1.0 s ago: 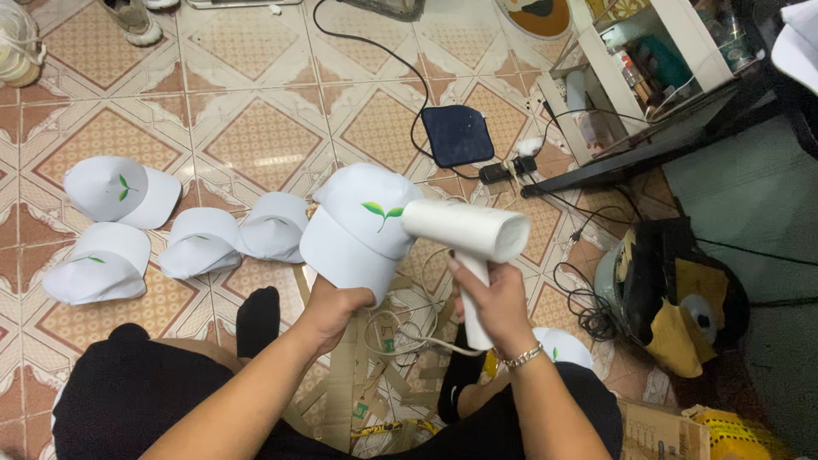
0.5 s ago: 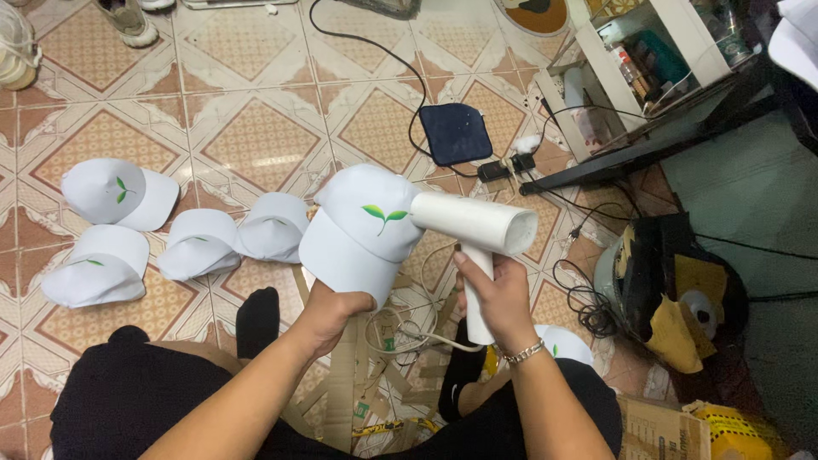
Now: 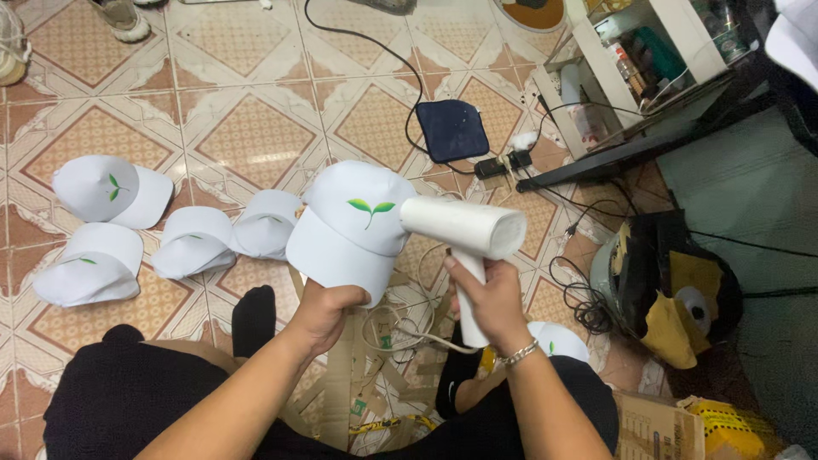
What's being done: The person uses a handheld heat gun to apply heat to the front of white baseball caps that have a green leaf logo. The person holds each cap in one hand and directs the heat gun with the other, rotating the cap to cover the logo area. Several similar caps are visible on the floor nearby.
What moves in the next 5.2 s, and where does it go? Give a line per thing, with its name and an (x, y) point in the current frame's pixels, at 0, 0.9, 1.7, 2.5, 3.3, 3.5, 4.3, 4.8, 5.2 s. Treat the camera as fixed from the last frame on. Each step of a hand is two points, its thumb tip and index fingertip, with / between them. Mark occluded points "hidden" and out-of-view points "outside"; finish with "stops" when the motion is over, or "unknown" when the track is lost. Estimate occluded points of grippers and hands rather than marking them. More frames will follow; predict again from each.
white baseball cap with green leaf logo: (351, 227) (341, 230) (345, 229) (349, 231) (348, 234) (350, 232) (354, 220) (372, 220) (373, 225)
white handheld heat gun: (465, 240) (442, 259) (439, 258) (442, 258) (444, 259) (459, 244) (475, 245) stops
left hand: (362, 296)/(364, 258) (348, 293)/(351, 255) (355, 296)/(362, 266) (359, 299)/(364, 276) (361, 300)/(365, 280) (360, 300)/(365, 277) (363, 299)/(367, 271) (372, 307)/(380, 253) (363, 311)/(381, 255)
right hand: (447, 265)/(448, 262) (428, 284)/(432, 280) (425, 288)/(428, 284) (428, 287)/(433, 277) (431, 286)/(435, 279) (441, 272)/(443, 273) (456, 275)/(458, 272) stops

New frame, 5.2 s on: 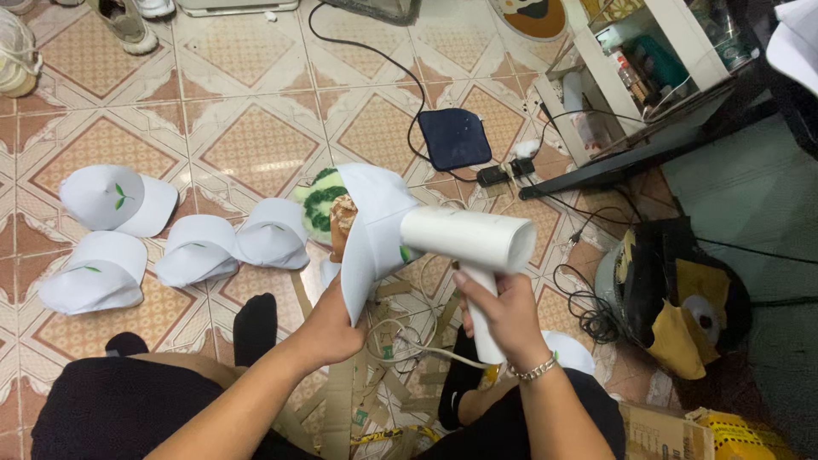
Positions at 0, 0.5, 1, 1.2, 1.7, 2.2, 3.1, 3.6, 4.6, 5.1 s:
white baseball cap with green leaf logo: (373, 231) (379, 232) (376, 227) (374, 229) (373, 234) (356, 237) (355, 233) stops
white handheld heat gun: (470, 250) (487, 245) (484, 251) (477, 251) (493, 243) (502, 250) (459, 254) (459, 256) (478, 247) (477, 246)
left hand: (365, 317)/(382, 261) (357, 321)/(378, 269) (362, 319)/(382, 269) (360, 319)/(379, 267) (365, 320)/(376, 280) (328, 263)/(353, 240) (344, 290)/(358, 245) (342, 299)/(359, 253) (346, 305)/(359, 269) (350, 307)/(363, 263)
right hand: (457, 280)/(460, 277) (472, 271)/(471, 268) (469, 279)/(470, 270) (465, 281)/(464, 269) (473, 268)/(474, 266) (481, 275)/(481, 269) (438, 283)/(443, 288) (439, 283)/(442, 282) (456, 273)/(459, 274) (455, 276)/(458, 275)

